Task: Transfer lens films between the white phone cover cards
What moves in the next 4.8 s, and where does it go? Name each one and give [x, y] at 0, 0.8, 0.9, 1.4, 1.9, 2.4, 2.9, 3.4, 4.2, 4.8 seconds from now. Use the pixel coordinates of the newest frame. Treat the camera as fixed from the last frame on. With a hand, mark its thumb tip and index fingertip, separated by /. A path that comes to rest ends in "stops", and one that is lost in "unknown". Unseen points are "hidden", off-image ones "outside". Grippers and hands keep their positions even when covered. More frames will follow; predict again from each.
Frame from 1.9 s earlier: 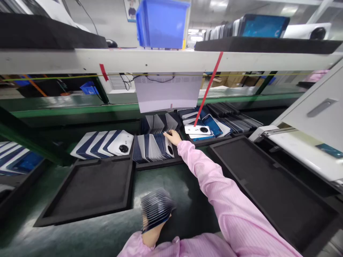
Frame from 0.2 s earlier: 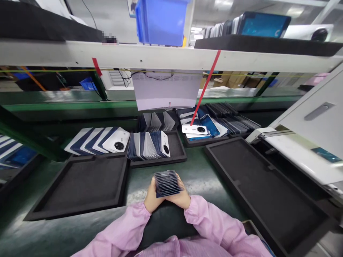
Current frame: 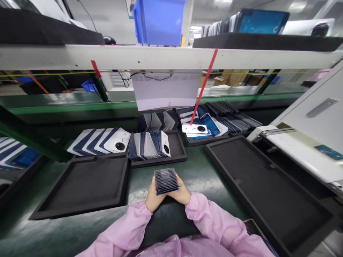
stack of white phone back covers: [166, 181] [155, 194] [154, 194] [150, 181] [155, 193] [152, 189] [155, 185] stops
right hand: [162, 194]/[165, 176] [159, 207]/[152, 198] [159, 206]/[153, 198] [153, 204]/[152, 181] [162, 204]/[151, 196] [158, 201]/[164, 193] [169, 189]/[171, 186] [169, 187]/[172, 189] [174, 181]/[175, 177] [177, 182]/[177, 177]

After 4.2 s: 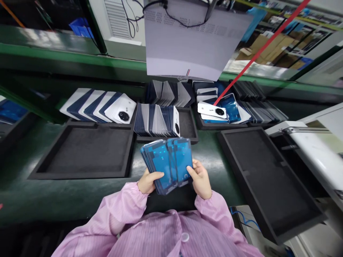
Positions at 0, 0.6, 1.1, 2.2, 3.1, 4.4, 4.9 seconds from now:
left hand: [165, 173]/[166, 159] [167, 173]/[167, 160] [167, 172]/[167, 159] [166, 169]/[166, 159] [166, 168]/[165, 159] stops
right hand: [187, 167]/[187, 162] [191, 168]/[189, 162] [191, 168]/[190, 161] [189, 172]/[189, 159] [191, 170]/[193, 157] [185, 170]/[188, 158] [185, 169]/[188, 158]

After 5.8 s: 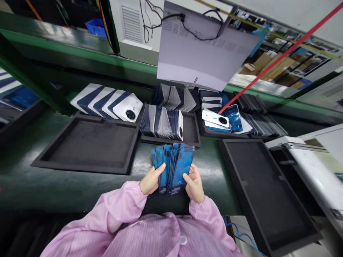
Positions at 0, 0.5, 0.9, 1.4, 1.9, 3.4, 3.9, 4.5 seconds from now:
stack of white phone back covers: [173, 168] [173, 167] [174, 166] [172, 170] [180, 177] [163, 184] [173, 171] [174, 176]
white phone back cover: hidden hidden hidden hidden hidden [170, 186] [174, 171] [174, 176]
left hand: [167, 162]/[169, 158] [164, 160]/[170, 159] [167, 162]/[169, 156] [176, 189]/[164, 150] [184, 196]/[165, 152] [171, 166]/[175, 157] [173, 165]/[166, 155] [172, 166]/[160, 148]
right hand: [184, 173]/[188, 164] [185, 173]/[189, 163] [185, 174]/[193, 162] [174, 182]/[183, 160] [173, 193]/[188, 161] [176, 198]/[160, 197] [172, 180]/[170, 178] [189, 168]/[186, 165]

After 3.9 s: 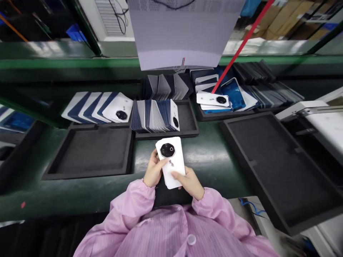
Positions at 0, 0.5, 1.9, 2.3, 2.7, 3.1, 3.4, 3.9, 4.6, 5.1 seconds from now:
stack of white phone back covers: [171, 163] [172, 168] stops
white phone back cover: [172, 163] [172, 168] [171, 171] [169, 168] [168, 168] [169, 168] [169, 169] [170, 170] [189, 161] [190, 163]
left hand: [168, 158]/[162, 148] [168, 159]/[155, 143] [171, 164]/[160, 146] [166, 159]/[156, 145] stops
right hand: [171, 173]/[171, 171] [186, 158]/[184, 155] [172, 150]/[169, 149] [167, 157]/[164, 160] [174, 173]/[166, 168] [175, 174]/[166, 170] [175, 176]/[167, 174] [175, 177]/[167, 174] [195, 152]/[197, 145] [189, 155]/[195, 148]

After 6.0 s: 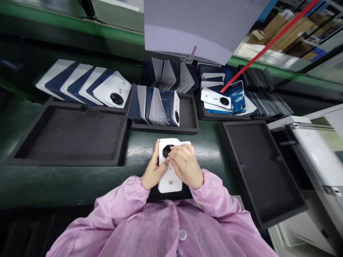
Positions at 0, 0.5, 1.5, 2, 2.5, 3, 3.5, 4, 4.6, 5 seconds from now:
white phone back cover: [170, 166] [169, 167] [167, 166] [168, 168] [169, 169] [169, 168] [170, 170] [203, 158] [189, 159] [189, 159]
right hand: [173, 157]/[167, 159] [173, 173]/[167, 171] [173, 172]/[166, 171] [173, 172]/[166, 171] [174, 172]/[167, 170] [174, 172]/[167, 171] [172, 161]/[181, 142] [207, 150]/[213, 142] [177, 154]/[177, 149] [174, 150]/[175, 150]

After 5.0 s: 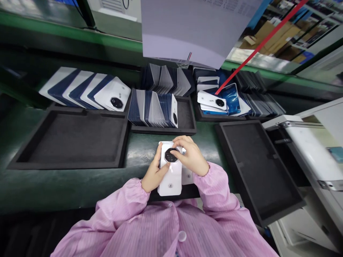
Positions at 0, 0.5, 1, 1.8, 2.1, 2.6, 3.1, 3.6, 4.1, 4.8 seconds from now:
right hand: [173, 151]/[174, 150] [170, 170]/[166, 168] [171, 171]/[166, 169] [172, 172]/[165, 172] [173, 169]/[165, 168] [172, 173]/[164, 171] [174, 172]/[167, 172] [174, 172]/[168, 173] [174, 172]/[169, 172] [170, 169]/[167, 170]

